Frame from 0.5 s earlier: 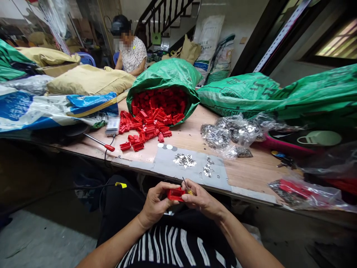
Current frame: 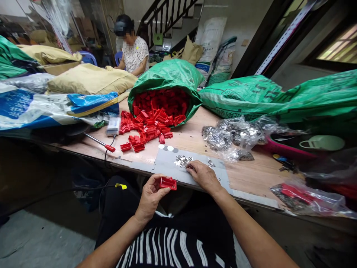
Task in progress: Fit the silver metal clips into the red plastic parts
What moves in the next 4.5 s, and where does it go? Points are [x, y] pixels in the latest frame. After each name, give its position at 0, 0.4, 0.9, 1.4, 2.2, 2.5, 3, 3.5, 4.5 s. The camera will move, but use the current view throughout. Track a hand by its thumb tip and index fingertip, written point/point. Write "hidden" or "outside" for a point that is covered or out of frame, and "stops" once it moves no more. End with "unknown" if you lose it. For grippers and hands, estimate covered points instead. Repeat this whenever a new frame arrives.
red plastic part: [168, 183] [167, 181] [171, 186] [170, 181] [177, 187] [174, 184] [173, 182] [173, 184] [176, 186]
small yellow-handled screwdriver: [187, 187] [186, 183] [184, 178] [185, 181] [187, 185] [189, 183] [183, 186] [183, 190] [191, 186]
silver metal clip: hidden [187, 166] [176, 182] [180, 183] [180, 192] [180, 190] [178, 189] [178, 191] [182, 192]
left hand: [169, 188]/[165, 177] [170, 186]/[165, 176] [174, 190]/[175, 180] [173, 186]/[170, 171] [180, 197]/[180, 178] [178, 193]/[176, 173] [176, 189]/[174, 171] [177, 191]/[175, 172] [179, 194]/[177, 174]
right hand: [189, 169]/[188, 169] [188, 168]/[188, 169] [175, 180]/[176, 178] [181, 183]/[180, 182] [183, 192]/[187, 189] [184, 190]/[186, 186] [181, 188]/[179, 187] [182, 191]/[179, 193] [183, 191]/[185, 189]

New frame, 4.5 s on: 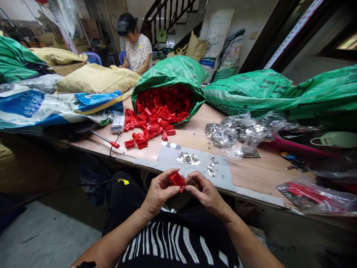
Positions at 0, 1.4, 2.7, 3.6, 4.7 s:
red plastic part: [178, 181] [170, 169] [172, 175] [174, 182] hidden
small yellow-handled screwdriver: [192, 182] [178, 173] [181, 178] [182, 179] hidden
left hand: [181, 189]/[179, 170] [173, 174]/[176, 163] [169, 168]/[168, 173] [171, 177]/[172, 180] [160, 190]/[160, 183]
right hand: [185, 186]/[187, 185] [181, 175]/[177, 174] [181, 181]/[175, 168] [184, 175]/[176, 174] [165, 135]/[167, 134]

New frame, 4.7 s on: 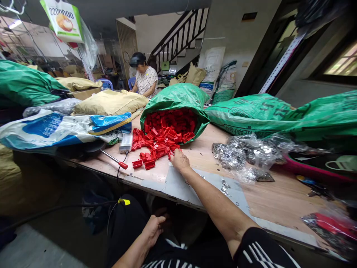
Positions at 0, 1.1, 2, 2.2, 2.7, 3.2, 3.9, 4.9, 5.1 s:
red plastic part: [171, 156] [185, 225] [190, 216] [189, 215] [190, 216] [191, 216] [196, 228] [184, 214] [182, 212]
small yellow-handled screwdriver: hidden hidden hidden [241, 195] [200, 215] [202, 212] [207, 218] hidden hidden
silver metal clip: hidden hidden hidden [232, 192] [195, 215] [196, 212] hidden hidden hidden
left hand: [167, 218]/[166, 209] [184, 214]/[181, 214] [194, 221]/[186, 208] [196, 224]/[187, 207] [196, 221]/[191, 205] [195, 222]/[191, 205] [200, 234]/[199, 217] [189, 219]/[182, 206] [187, 218]/[182, 205]
right hand: [172, 155]/[174, 154] [231, 199]/[229, 199] [237, 191]/[236, 190] [232, 193]/[232, 192] [197, 216]/[195, 216] [201, 213]/[197, 214] [198, 223]/[203, 221] [199, 190]/[196, 189] [196, 187]/[194, 186]

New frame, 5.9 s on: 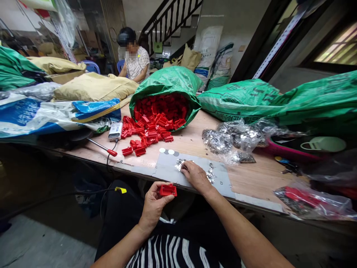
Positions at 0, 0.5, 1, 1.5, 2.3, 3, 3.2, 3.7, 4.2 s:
red plastic part: [168, 191] [169, 191] [170, 191] [170, 192] [171, 192] [170, 191] [170, 191] [166, 182] [170, 180]
small yellow-handled screwdriver: hidden hidden hidden hidden hidden hidden hidden [195, 173] [183, 182]
silver metal clip: hidden hidden hidden hidden hidden hidden [193, 171] [189, 172] [178, 182]
left hand: [174, 195]/[169, 186] [175, 195]/[170, 185] [176, 195]/[172, 186] [176, 195]/[171, 186] [177, 196]/[172, 186] [175, 194]/[170, 185] [174, 195]/[169, 186] [171, 186]/[165, 172] [172, 185]/[167, 168]
right hand: [183, 169]/[182, 170] [191, 173]/[190, 174] [188, 174]/[188, 175] [190, 174]/[189, 174] [194, 174]/[190, 172] [196, 173]/[191, 172] [196, 174]/[191, 172] [191, 173]/[188, 172] [182, 185]/[178, 182]

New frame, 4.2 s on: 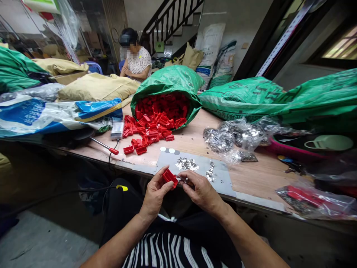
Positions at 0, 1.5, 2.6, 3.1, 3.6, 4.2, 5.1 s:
small yellow-handled screwdriver: [183, 180] [183, 178] [175, 177] [181, 173] [177, 182] hidden hidden
left hand: [172, 182]/[168, 166] [172, 180]/[169, 171] [172, 178]/[174, 169] [172, 179]/[169, 170] [166, 173]/[167, 175] [167, 177]/[169, 180] [162, 197]/[161, 188]
right hand: [183, 182]/[178, 180] [183, 180]/[181, 178] [178, 178]/[174, 179] [182, 176]/[178, 174] [176, 185]/[170, 173] [178, 180]/[171, 179] [149, 157]/[146, 151]

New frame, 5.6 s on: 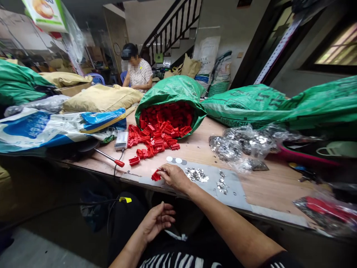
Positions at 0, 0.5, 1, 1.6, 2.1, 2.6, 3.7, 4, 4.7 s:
red plastic part: [157, 176] [184, 223] [186, 218] [180, 205] [181, 200] [183, 205] [185, 203] [185, 201] [186, 207]
small yellow-handled screwdriver: hidden hidden hidden hidden hidden hidden hidden [237, 194] [197, 204]
silver metal clip: hidden hidden hidden hidden hidden hidden [227, 195] [228, 192] [192, 203]
left hand: [164, 203]/[171, 207] [182, 217]/[185, 209] [186, 221]/[179, 209] [182, 207]/[175, 195] [184, 203]/[177, 189] [186, 207]/[177, 196] [188, 208]/[179, 194] [190, 207]/[183, 193] [191, 212]/[187, 197]
right hand: [159, 174]/[158, 174] [190, 206]/[187, 206] [202, 178]/[200, 177] [202, 175]/[201, 176] [203, 178]/[201, 177] [229, 183]/[226, 183] [231, 197]/[230, 197] [229, 194]/[227, 193] [196, 205]/[190, 204]

